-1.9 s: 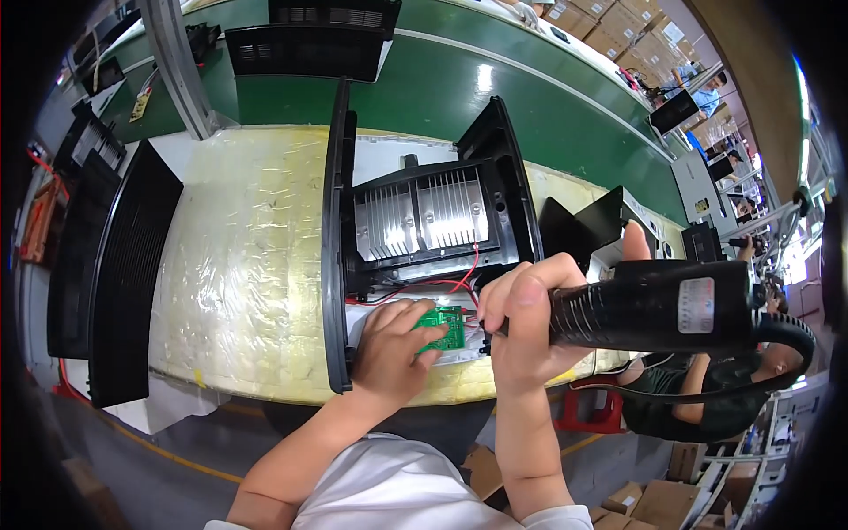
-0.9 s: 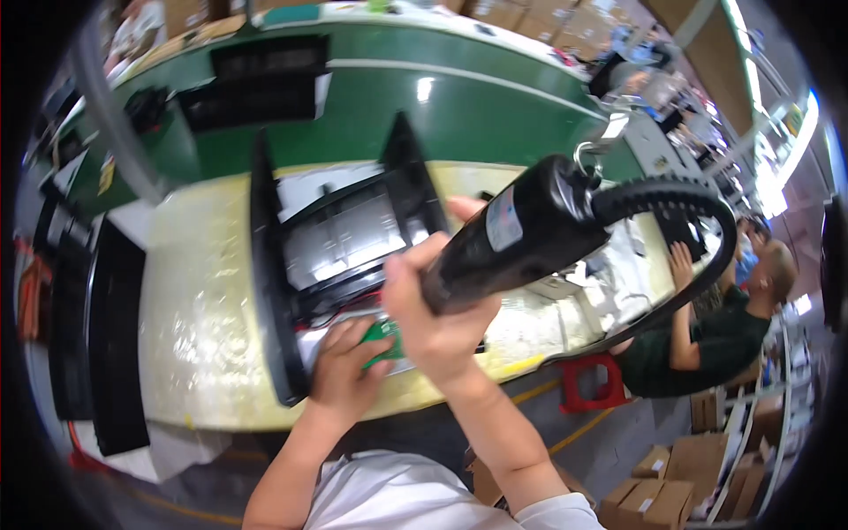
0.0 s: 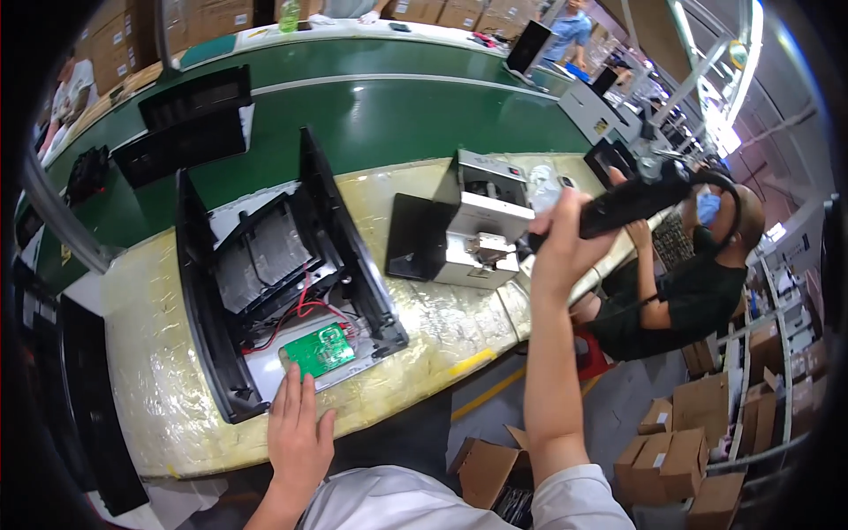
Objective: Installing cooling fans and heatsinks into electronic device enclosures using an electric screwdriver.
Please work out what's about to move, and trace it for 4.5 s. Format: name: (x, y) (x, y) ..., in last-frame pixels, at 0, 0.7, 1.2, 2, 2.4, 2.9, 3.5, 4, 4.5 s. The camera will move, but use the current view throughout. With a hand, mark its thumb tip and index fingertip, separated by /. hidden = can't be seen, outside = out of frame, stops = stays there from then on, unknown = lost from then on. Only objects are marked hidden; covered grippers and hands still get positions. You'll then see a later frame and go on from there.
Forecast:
black electric screwdriver: (620, 207) (643, 336) (192, 283) (670, 202) (605, 173) (703, 282) (359, 334) (246, 338) (552, 224)
left hand: (326, 417)/(306, 380) (363, 400)/(342, 365) (375, 403)/(354, 368) (334, 416)/(318, 380) (325, 413)/(311, 376) (349, 393)/(336, 362) unknown
right hand: (559, 188)/(600, 160) (518, 312)/(501, 299) (306, 269)/(343, 179) (617, 181)/(608, 188) (562, 183)/(587, 124) (663, 308)/(703, 175) (363, 337)/(422, 236) (321, 342)/(340, 260) (528, 221)/(539, 207)

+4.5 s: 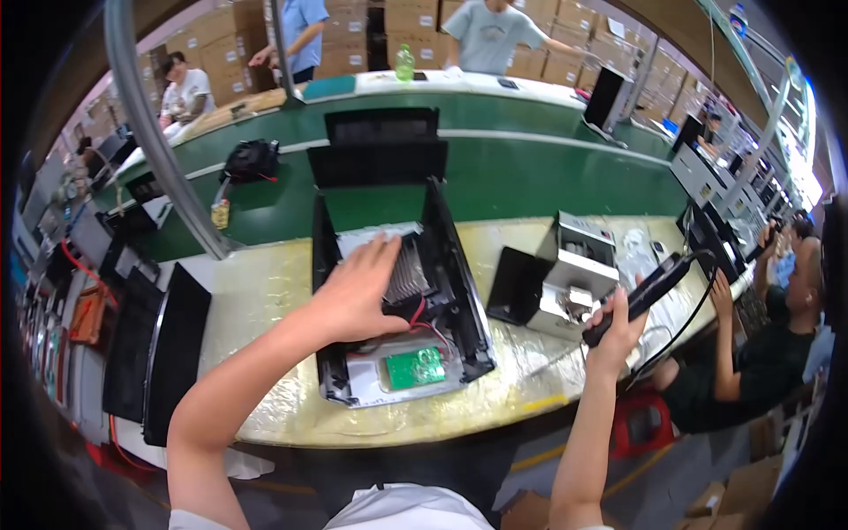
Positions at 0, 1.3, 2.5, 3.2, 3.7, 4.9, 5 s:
black electric screwdriver: (644, 294) (563, 298) stops
black and white U-shaped enclosure: (398, 302) (378, 312) (547, 147) (553, 158) stops
heatsink and fan module: (398, 272) (392, 318) (554, 149) (535, 153) stops
green circuit board: (413, 368) (413, 368) (568, 193) (529, 184) stops
black and white U-shaped enclosure: (380, 148) (380, 148) (380, 148) (396, 147) (346, 306) (318, 313) (318, 313)
heatsink and fan module: (252, 160) (252, 160) (252, 160) (252, 160) (252, 160) (265, 116) (256, 84)
green circuit board: (220, 213) (220, 213) (220, 213) (220, 213) (220, 213) (318, 202) (306, 212)
left hand: (403, 323)/(398, 234) (414, 363)/(441, 270) (550, 179)/(518, 150) (445, 185)/(435, 177) (307, 312)/(322, 289) (225, 130)/(251, 125) (208, 112)/(243, 98)
right hand: (626, 292)/(638, 280) (483, 319)/(486, 276) (621, 145)/(611, 128) (552, 120)/(534, 98) (461, 293)/(448, 239) (434, 276)/(437, 227) (411, 217)/(416, 155)

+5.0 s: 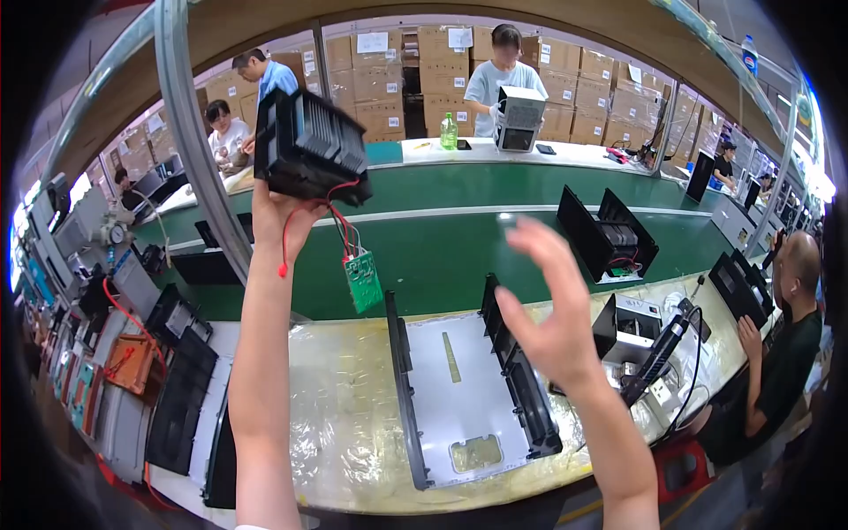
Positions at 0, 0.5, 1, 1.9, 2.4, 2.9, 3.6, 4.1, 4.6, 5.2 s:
black electric screwdriver: (660, 354) (660, 354) (660, 354) (660, 354) (660, 354) (660, 354) (660, 354) (648, 354) (764, 337) (739, 316)
heatsink and fan module: (311, 146) (439, 166) (479, 235) (525, 185) (457, 367) (447, 365) stops
green circuit board: (363, 282) (507, 409) (499, 438) (498, 390) (487, 441) (481, 447) (471, 465) (470, 452) (484, 447) (488, 468)
left hand: (261, 170)/(297, 160) (338, 188)/(426, 175) (380, 229)/(465, 229) (505, 404)/(472, 396) (489, 460)/(474, 444) (479, 470)/(472, 451) (455, 501)/(449, 478) (450, 480)/(453, 460) (464, 482)/(471, 462) (450, 495)/(457, 474)
right hand: (504, 297)/(511, 239) (481, 246)/(485, 95) (505, 300)/(508, 164) (540, 249)/(606, 91) (499, 389)/(439, 305) (471, 393)/(423, 343) (689, 350)/(694, 332) (666, 342)/(668, 329) (812, 322)/(799, 310) (723, 298)/(737, 242)

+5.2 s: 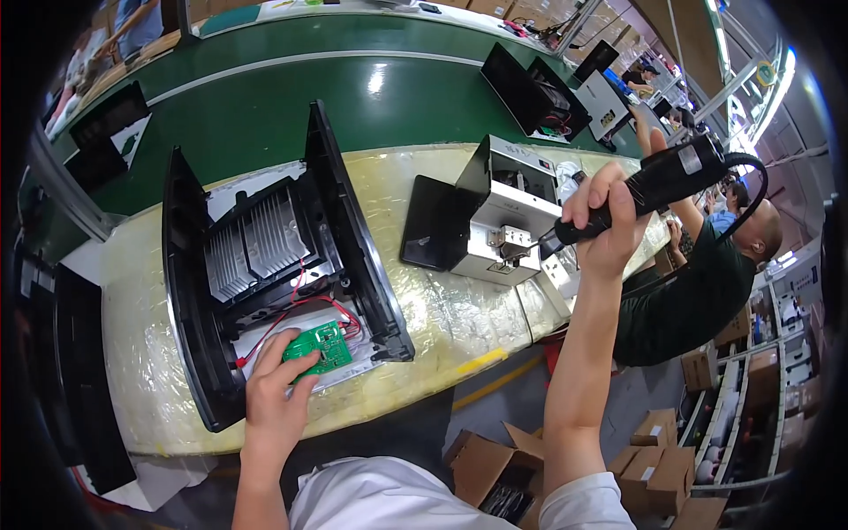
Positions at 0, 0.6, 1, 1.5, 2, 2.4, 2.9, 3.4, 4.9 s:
black electric screwdriver: (649, 188) (723, 318) (371, 252) (328, 229) (361, 195) (678, 295) (567, 123) (504, 150) (353, 193)
green circuit board: (318, 348) (303, 325) stops
left hand: (312, 376)/(312, 351) (333, 355)/(334, 331) (348, 350)/(353, 326) (344, 349)/(346, 327) (334, 354)/(339, 331) (319, 357)/(318, 334) (305, 364)/(303, 338) (322, 372)/(302, 340) (349, 369)/(335, 341)
right hand: (620, 180)/(648, 131) (771, 309)/(733, 311) (362, 245)/(362, 249) (319, 242)/(416, 128) (301, 236)/(338, 171) (586, 243)/(538, 269) (572, 154)/(601, 113) (603, 184)/(595, 192) (268, 263)/(294, 181)

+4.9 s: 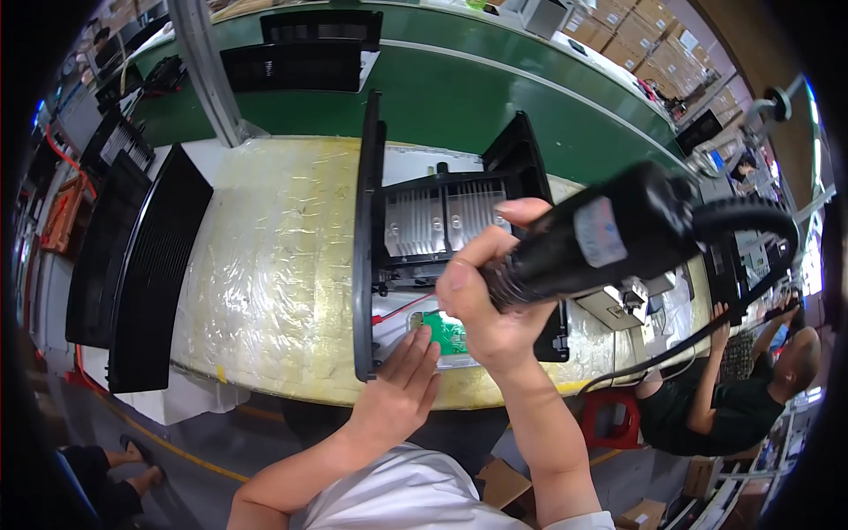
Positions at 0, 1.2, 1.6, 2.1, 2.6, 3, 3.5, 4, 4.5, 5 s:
black electric screwdriver: (583, 241) (774, 391) (664, 365) (643, 348) (643, 384) (608, 351) (630, 324) (662, 294) (649, 353) (649, 353)
black and white U-shaped enclosure: (457, 252) (457, 252) (457, 252) (457, 252) (457, 252) (457, 252) (457, 252) (457, 252) (448, 251) (439, 253)
heatsink and fan module: (444, 220) (444, 220) (444, 220) (444, 220) (444, 220) (444, 220) (444, 220) (444, 216) (442, 217) (437, 268)
left hand: (435, 382)/(433, 352) (414, 382)/(418, 354) (436, 385)/(442, 357) (441, 384)/(446, 358) (437, 387)/(442, 363) (428, 383)/(430, 358) (435, 362)/(443, 338) (439, 263)/(459, 169) (423, 277)/(465, 166) (424, 318)/(475, 219)
right hand: (448, 265)/(506, 201) (756, 353)/(741, 357) (551, 365)/(607, 293) (517, 346)/(607, 253) (507, 363)/(599, 272) (470, 347)/(526, 300) (511, 314)/(538, 271) (639, 282)/(658, 276) (518, 280)/(523, 233) (533, 275)/(530, 231)

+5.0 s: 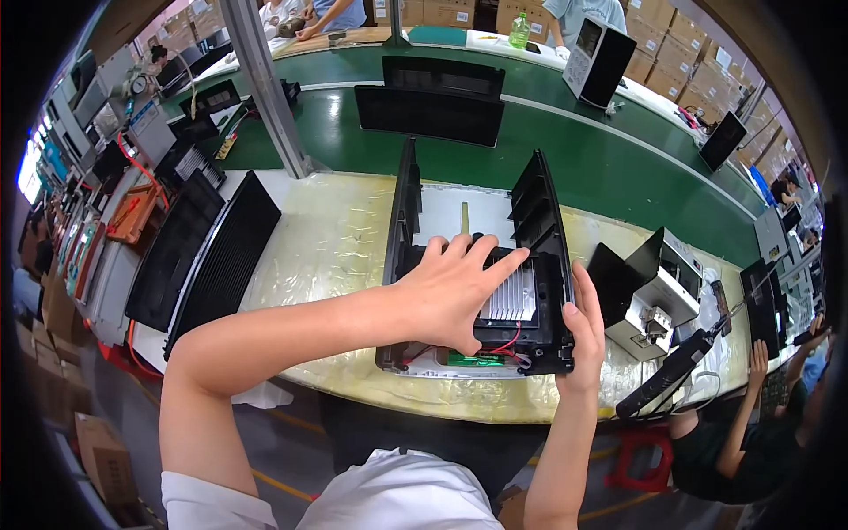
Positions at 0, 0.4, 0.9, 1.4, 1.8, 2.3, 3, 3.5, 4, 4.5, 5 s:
black and white U-shaped enclosure: (474, 272) (470, 271) (476, 271) (478, 262) (543, 220) (642, 155) stops
heatsink and fan module: (480, 291) (474, 286) (471, 285) (466, 282) (526, 222) (647, 152) stops
green circuit board: (477, 358) (477, 358) (477, 358) (477, 358) (508, 278) (630, 196) (630, 196) (630, 196) hidden hidden hidden
black and white U-shaped enclosure: (431, 102) (431, 102) (431, 102) (431, 102) (431, 102) (431, 102) (448, 190) (397, 213) (437, 207) (221, 230) (234, 246)
left hand: (468, 340)/(520, 252) (450, 335)/(513, 252) (444, 336)/(507, 255) (362, 337)/(362, 263) (440, 232)/(448, 194) (552, 140)/(544, 123) (413, 191)/(400, 198) (445, 318)/(435, 276) (374, 238)/(396, 229) (173, 298)/(190, 264) (150, 297)/(170, 281)
right hand: (570, 305)/(572, 265) (550, 301)/(552, 266) (540, 300)/(543, 265) (509, 371)/(547, 323) (498, 307)/(562, 287) (541, 247)/(581, 208) (611, 238)/(618, 221) (582, 232)/(585, 219) (573, 214)/(575, 193) (569, 207)/(574, 190) (553, 217)/(564, 195)

